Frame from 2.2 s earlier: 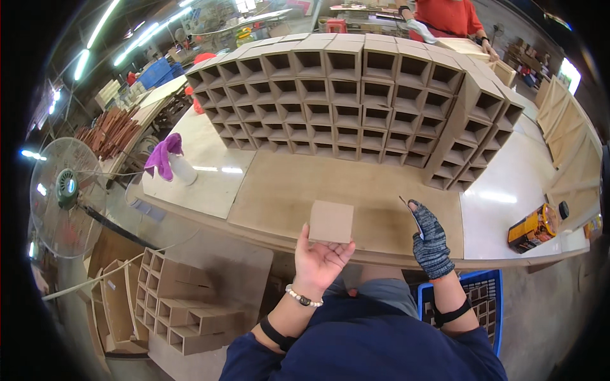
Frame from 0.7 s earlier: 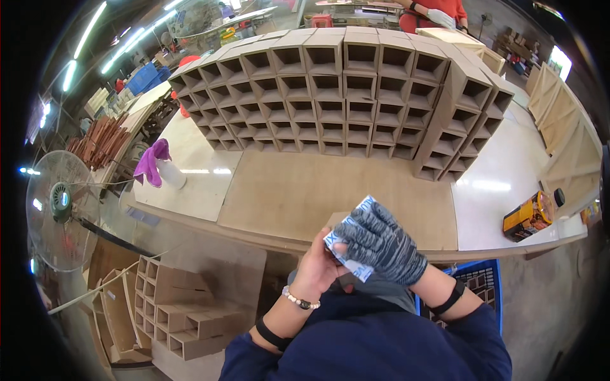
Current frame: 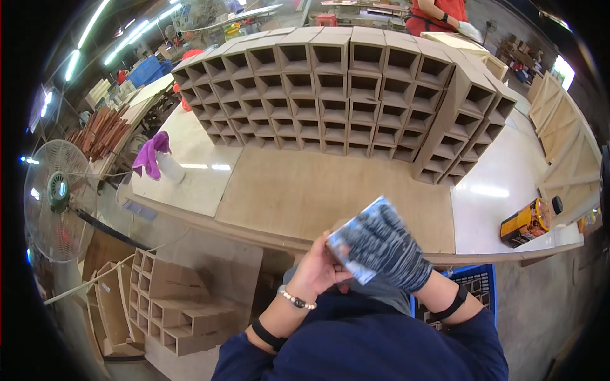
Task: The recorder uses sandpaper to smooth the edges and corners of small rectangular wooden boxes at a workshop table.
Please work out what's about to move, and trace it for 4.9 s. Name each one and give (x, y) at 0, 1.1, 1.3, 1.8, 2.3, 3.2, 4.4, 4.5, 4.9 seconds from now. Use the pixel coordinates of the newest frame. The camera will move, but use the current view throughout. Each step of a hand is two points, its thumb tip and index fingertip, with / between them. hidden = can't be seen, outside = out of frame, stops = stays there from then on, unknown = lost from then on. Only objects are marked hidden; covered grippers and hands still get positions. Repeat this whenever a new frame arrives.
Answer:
sandpaper sheet: (362, 240) (372, 221) (401, 203) (407, 211) (418, 210) (428, 204) (415, 213) (414, 215) (406, 214)
small wooden box: (339, 243) (338, 238) (342, 238) (338, 215) (319, 213) (174, 325) hidden hidden hidden
left hand: (327, 228)/(351, 233) (325, 230)/(340, 230) (333, 241)/(322, 213) (336, 234)/(316, 198) (334, 232)/(326, 202) (193, 328)/(186, 328) (283, 196)/(274, 166) (349, 176)/(349, 142) (475, 104)/(469, 101)
right hand: (360, 258)/(344, 237) (373, 234)/(360, 218) (408, 208)/(399, 189) (412, 230)/(409, 202) (426, 224)/(422, 212) (432, 211)/(430, 212) (425, 216)/(411, 201) (424, 217)/(408, 202) (415, 216)/(397, 203)

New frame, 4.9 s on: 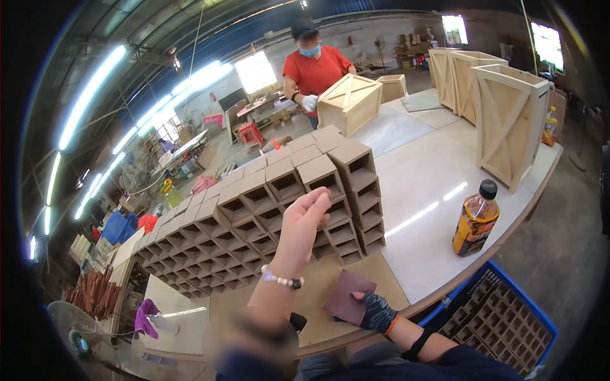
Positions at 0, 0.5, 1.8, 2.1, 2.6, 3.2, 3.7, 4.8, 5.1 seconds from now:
sandpaper sheet: (349, 296) (354, 287) (292, 322) (304, 311) (300, 327) (308, 309) (308, 313) (303, 327) (305, 325)
small wooden box: (320, 178) (307, 176) (275, 325) (283, 327) (285, 333) (287, 324) (286, 323) (284, 329) (288, 328)
left hand: (323, 196)/(326, 190) (295, 176)/(301, 173) (272, 328)/(276, 327) (277, 326)/(279, 326) (281, 327)/(284, 327) (305, 332)/(300, 333) (302, 331)/(298, 337) (305, 335)/(297, 323) (307, 336)/(304, 334)
right hand: (355, 295)/(339, 290) (355, 292)/(341, 289) (292, 321)/(280, 310) (304, 315)/(290, 306) (304, 323)/(289, 312) (309, 313)/(296, 303) (308, 313)/(297, 302) (303, 323)/(290, 313) (306, 324)/(292, 312)

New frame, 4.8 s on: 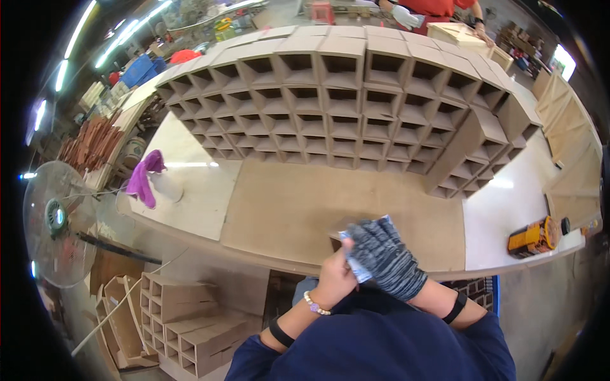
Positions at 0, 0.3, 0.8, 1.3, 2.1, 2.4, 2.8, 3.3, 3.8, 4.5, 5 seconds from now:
sandpaper sheet: (365, 248) (369, 246) (413, 199) (372, 248) (392, 227) (404, 205) (397, 217) (364, 248) (387, 224) (382, 221) (395, 215)
left hand: (363, 259)/(361, 240) (363, 259)/(360, 255) (350, 246)/(352, 243) (363, 260)/(354, 262) (361, 264)/(357, 243) (349, 250)/(348, 239) (360, 262)/(357, 255) (360, 262)/(353, 263) (355, 263)/(353, 248) (357, 264)/(353, 251) (346, 249)/(344, 246)
right hand: (367, 243)/(357, 224) (370, 245)/(360, 225) (407, 220)/(408, 186) (367, 247)/(361, 225) (388, 233)/(381, 211) (406, 217)/(402, 186) (394, 221)/(389, 198) (363, 249)/(356, 227) (387, 231)/(378, 211) (374, 233)/(366, 212) (405, 223)/(393, 197)

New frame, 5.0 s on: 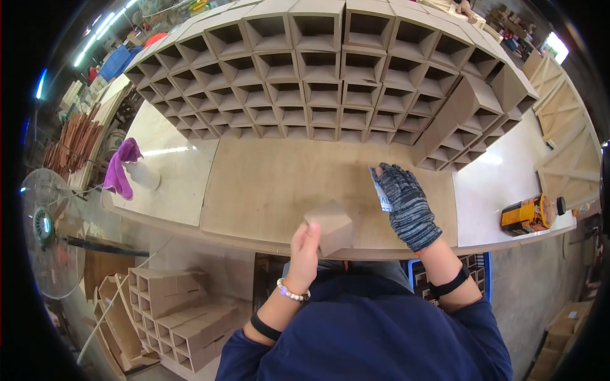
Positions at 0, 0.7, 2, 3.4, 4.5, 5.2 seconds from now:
sandpaper sheet: (381, 189) (348, 225) (373, 207) (394, 185) (384, 188) (378, 217)
small wooden box: (329, 227) (324, 215) (330, 234) (327, 218) (329, 222) (338, 227)
left hand: (329, 227)/(328, 224) (338, 237)/(334, 230) (313, 237)/(322, 217) (308, 225)/(317, 208) (304, 240)/(309, 222) (332, 241)/(334, 212)
right hand: (392, 198)/(378, 170) (350, 223)/(342, 207) (371, 214)/(359, 192) (380, 208)/(393, 168) (386, 201)/(375, 172) (376, 223)/(366, 196)

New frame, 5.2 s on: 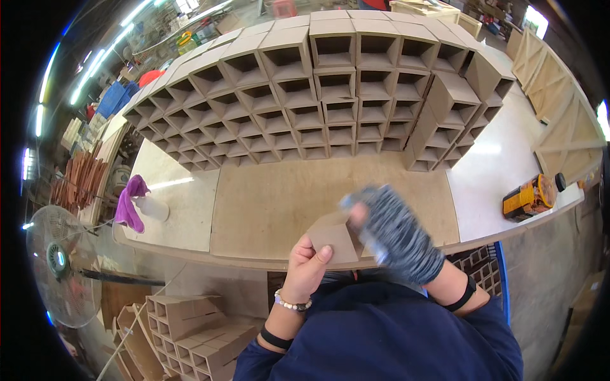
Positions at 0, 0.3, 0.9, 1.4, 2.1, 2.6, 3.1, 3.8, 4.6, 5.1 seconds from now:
sandpaper sheet: (370, 225) (372, 216) (361, 222) (378, 204) (338, 253) (344, 240) (357, 232) (376, 192) (345, 241) (366, 208)
small wooden box: (335, 239) (335, 237) (334, 236) (320, 255) (286, 259) (314, 248) (329, 251) (336, 262) (318, 241) (316, 239)
left hand: (330, 252)/(330, 226) (323, 262)/(323, 235) (328, 263)/(328, 246) (304, 269)/(309, 239) (286, 258)/(303, 235) (311, 250)/(331, 234) (310, 252)/(334, 235) (321, 257)/(335, 244) (342, 256)/(344, 242) (333, 258)/(329, 255)
right hand: (370, 231)/(355, 206) (371, 219)/(359, 198) (365, 229)/(347, 213) (382, 211)/(367, 192) (337, 266)/(324, 252) (350, 243)/(328, 235) (364, 241)/(345, 233) (383, 198)/(365, 176) (350, 247)/(328, 232) (374, 211)/(359, 194)

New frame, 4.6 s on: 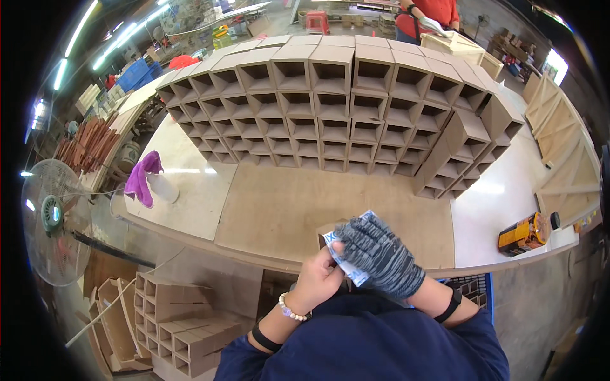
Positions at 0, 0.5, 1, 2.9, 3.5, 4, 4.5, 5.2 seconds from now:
sandpaper sheet: (353, 248) (373, 223) (382, 228) (402, 244) (424, 235) (421, 239) (357, 244) (357, 241)
small wooden box: (332, 242) (333, 239) (204, 290) hidden hidden hidden (221, 312) (221, 312)
small wooden box: (469, 136) (469, 136) (469, 136) (469, 136) (456, 128) (369, 156) (333, 244) (335, 244)
left hand: (346, 263)/(350, 250) (337, 263)/(334, 260) (225, 287)/(223, 287) (258, 203)/(257, 187) (462, 130)/(460, 139) (346, 155)/(355, 144) (332, 234)/(334, 237) (331, 234)/(331, 237)
right hand: (356, 255)/(339, 237) (380, 227)/(368, 209) (386, 247)/(386, 218) (412, 238)/(402, 233) (439, 235)/(421, 225) (429, 243)/(417, 228) (359, 244)/(348, 228) (358, 247)/(348, 232)

